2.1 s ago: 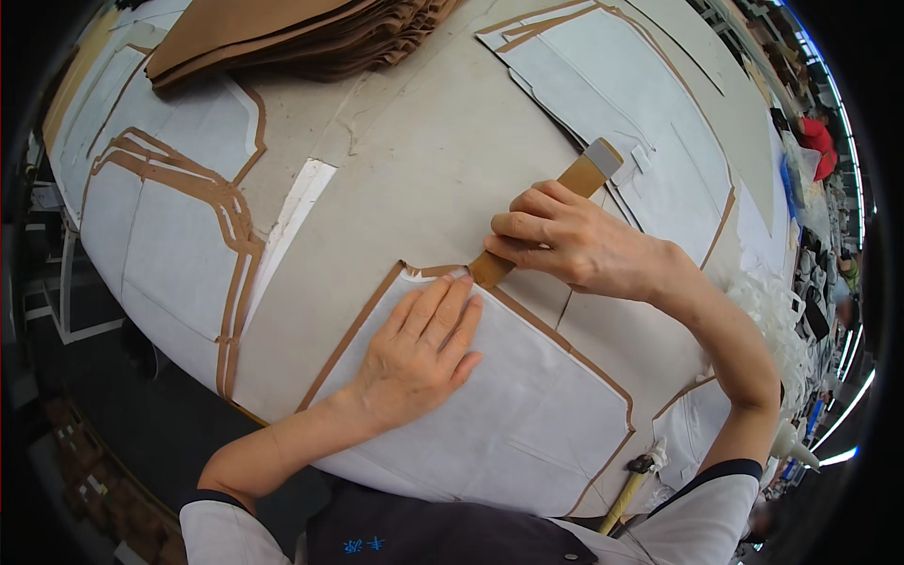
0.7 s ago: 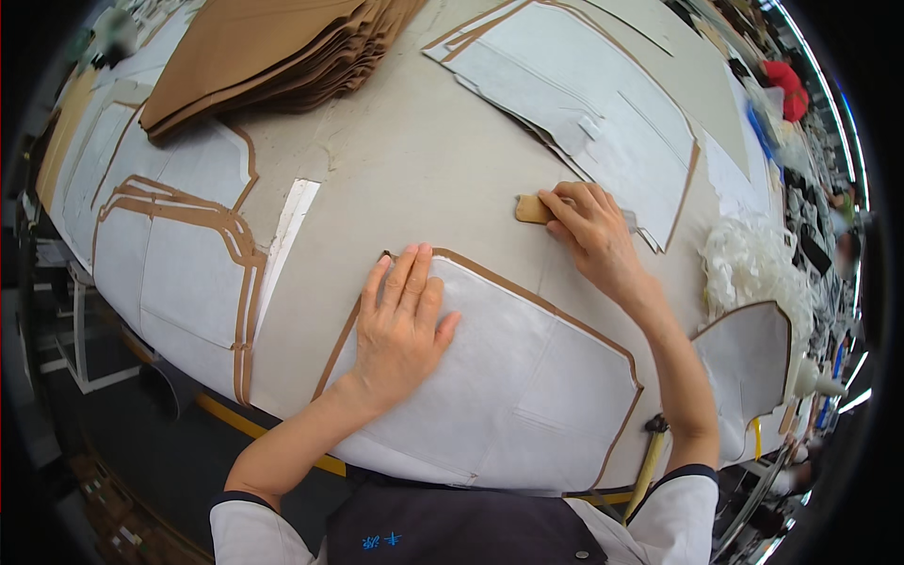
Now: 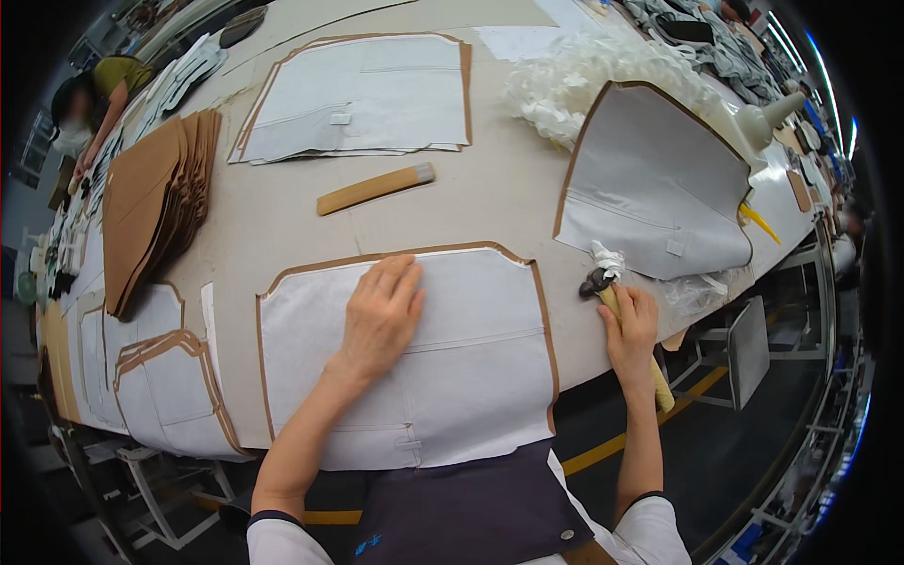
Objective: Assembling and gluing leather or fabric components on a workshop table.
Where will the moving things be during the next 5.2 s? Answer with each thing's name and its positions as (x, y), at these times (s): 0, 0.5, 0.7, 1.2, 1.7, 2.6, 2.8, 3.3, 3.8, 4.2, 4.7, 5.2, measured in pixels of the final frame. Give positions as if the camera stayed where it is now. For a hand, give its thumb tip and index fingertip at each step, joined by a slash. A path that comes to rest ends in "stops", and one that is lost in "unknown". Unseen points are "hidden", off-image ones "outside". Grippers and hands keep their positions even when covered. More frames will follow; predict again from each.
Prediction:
yellow-handled hammer with wrapped head: (630, 332) (570, 278) (563, 282) (551, 275) (562, 279) (512, 269) (513, 273) (501, 260) (556, 230) stops
left hand: (418, 294)/(417, 268) (485, 288)/(489, 258) (484, 290)/(487, 260) (485, 297)/(489, 265) (433, 306)/(432, 287) (385, 298)/(395, 261) (384, 297)/(393, 261) (383, 295)/(393, 257) (386, 295)/(396, 257) (385, 296)/(399, 257) (382, 298)/(394, 257) (380, 294)/(392, 263)
right hand: (601, 311)/(617, 286) (524, 252)/(533, 216) (511, 256)/(514, 220) (496, 258)/(501, 224) (514, 261)/(511, 226) (460, 254)/(449, 221) (458, 258)/(448, 226) (440, 242)/(431, 207) (501, 212)/(488, 173) (435, 269)/(418, 252) (438, 284)/(413, 259) (502, 238)/(490, 212)

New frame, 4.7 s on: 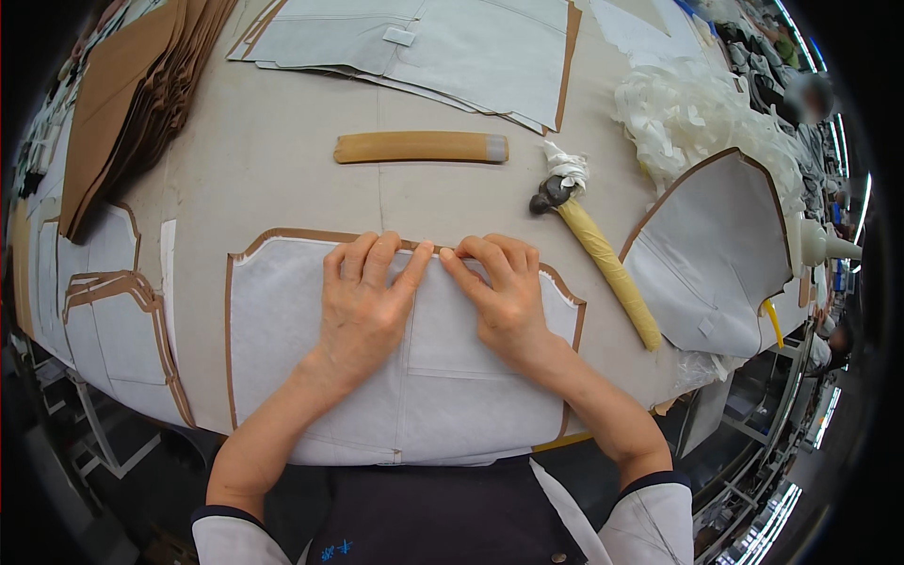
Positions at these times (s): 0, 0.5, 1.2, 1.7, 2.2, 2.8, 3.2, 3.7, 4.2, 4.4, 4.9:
yellow-handled hammer with wrapped head: (600, 253) (600, 253) (532, 288) (600, 250) (596, 240) stops
left hand: (395, 284)/(426, 243) (394, 282)/(423, 252) (392, 273)/(415, 242) (367, 269)/(382, 246) (374, 277)/(389, 255) (377, 280)/(387, 256) (380, 277)/(392, 250) (391, 250)/(391, 227) (368, 261)/(384, 241) (371, 262)/(389, 239) (380, 264)/(396, 247)
right hand: (468, 288)/(449, 252) (562, 262)/(565, 232) (488, 277)/(492, 229) (565, 223)/(574, 185) (426, 249)/(430, 241) (423, 249)/(415, 238) (421, 235)/(418, 226) (424, 250)/(422, 235) (445, 283)/(432, 248) stops

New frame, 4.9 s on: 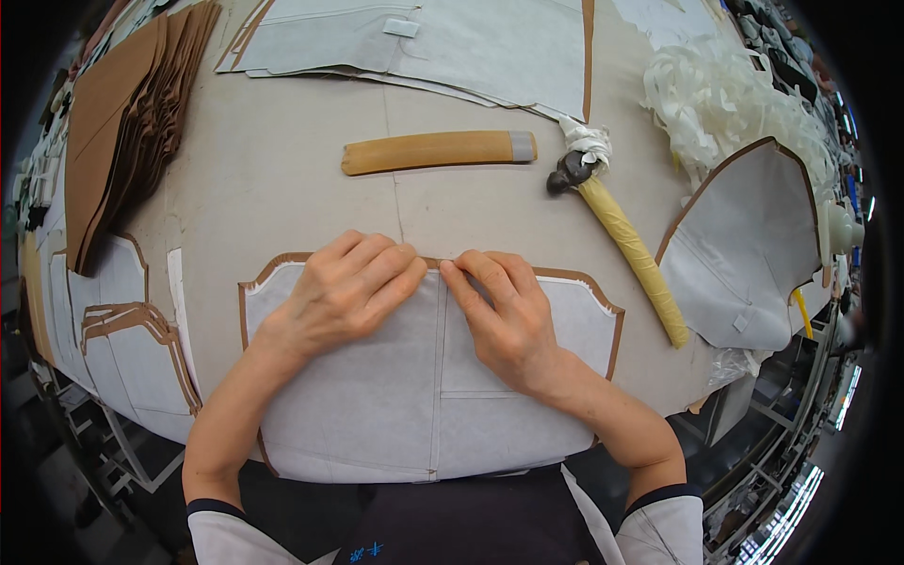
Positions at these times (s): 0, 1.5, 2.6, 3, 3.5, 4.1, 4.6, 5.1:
left hand: (398, 282)/(413, 264) (392, 277)/(410, 264) (405, 301)/(416, 267) (402, 303)/(414, 268) (385, 300)/(407, 259) (383, 307)/(401, 272) (371, 300)/(380, 268) (366, 282)/(373, 240)
right hand: (465, 302)/(453, 265) (462, 302)/(439, 266) (464, 291)/(438, 259) (451, 293)/(434, 256) (499, 293)/(468, 257) (463, 281)/(431, 253) (459, 286)/(421, 254) (411, 312)/(371, 281)

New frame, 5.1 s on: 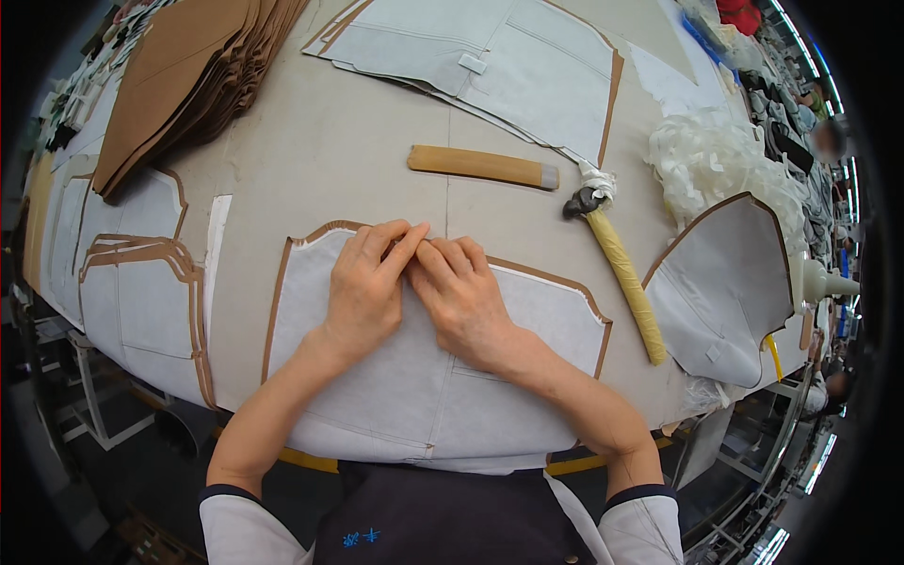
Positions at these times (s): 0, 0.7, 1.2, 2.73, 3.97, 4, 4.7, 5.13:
yellow-handled hammer with wrapped head: (623, 267) (587, 286) (552, 300) (426, 252) (624, 379) (634, 391) (648, 418) (650, 414)
brown leather panel with white lining: (445, 353) (445, 353) (445, 353) (445, 353) (445, 353) (445, 353) (426, 351) (421, 366)
left hand: (403, 264)/(422, 227) (417, 283)/(445, 251) (422, 284)/(447, 252) (349, 286)/(348, 252) (318, 297)/(317, 270) (313, 297)/(312, 270) (332, 230)/(326, 217) (278, 276)/(274, 268)
right hand: (435, 298)/(410, 262) (563, 266)/(575, 227) (504, 286)/(506, 236) (386, 242)/(370, 190) (602, 353)/(620, 328) (621, 368)/(641, 347) (633, 366)/(656, 350) (572, 300)/(572, 280)

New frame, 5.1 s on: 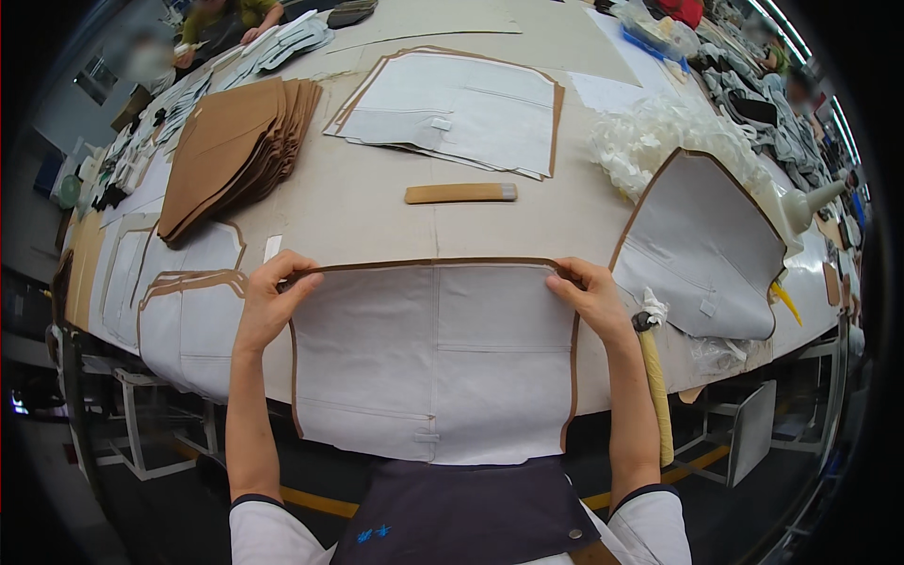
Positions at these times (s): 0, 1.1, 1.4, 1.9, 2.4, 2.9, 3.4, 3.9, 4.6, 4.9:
brown leather panel with white lining: (435, 360) (420, 273) (420, 275) (423, 276) (423, 277) (422, 277) (418, 284) (316, 209) (228, 159) (222, 158)
left hand: (317, 279)/(314, 274) (321, 376)/(325, 358) (308, 368)/(276, 338) (294, 362)/(283, 339) (301, 361)/(286, 340) (296, 360)/(286, 339) (286, 323)/(285, 307) (187, 284)/(181, 270) (157, 238)/(157, 236) (140, 268)/(135, 264)
right hand: (548, 281)/(548, 269) (553, 344)/(534, 327) (568, 329)/(563, 292) (583, 310)/(582, 279) (476, 397)/(437, 370) (491, 370)/(463, 346) (572, 268)/(569, 261) (464, 156)/(465, 149) (287, 108)/(287, 109) (378, 147)/(380, 133)

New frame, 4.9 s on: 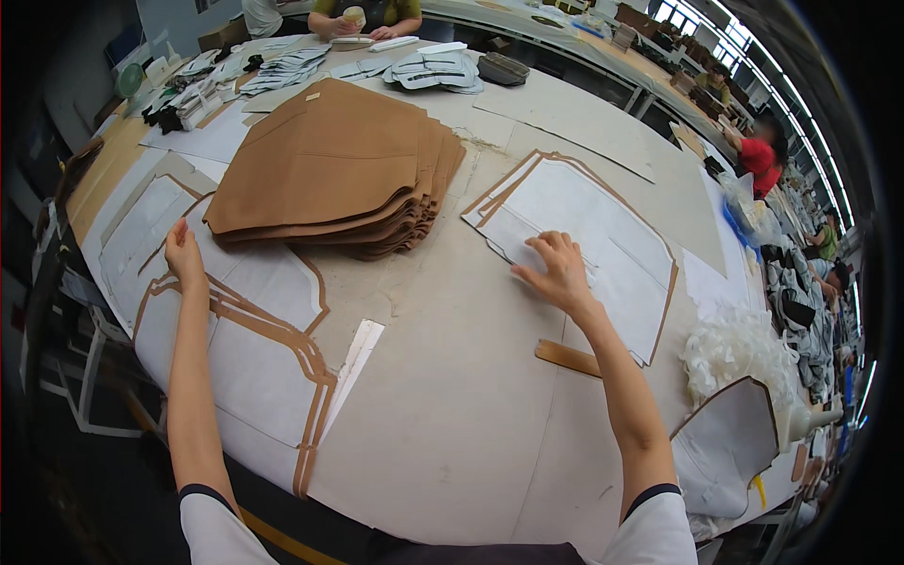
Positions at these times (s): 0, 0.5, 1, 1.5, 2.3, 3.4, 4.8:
brown leather panel with white lining: (593, 247) (593, 247) (594, 254) (662, 271) (536, 432) stops
left hand: (186, 228)/(183, 220) (489, 248)/(490, 231) (512, 202)/(497, 203) (547, 228)/(535, 229) (375, 477)/(378, 467) (412, 467)/(421, 453) (408, 477)/(412, 459)
right hand: (524, 262)/(531, 249) (537, 276)/(543, 265) (535, 280)/(555, 252) (712, 381)/(725, 360) (593, 537)/(585, 516) (450, 461)/(428, 445) (446, 464)/(429, 439)

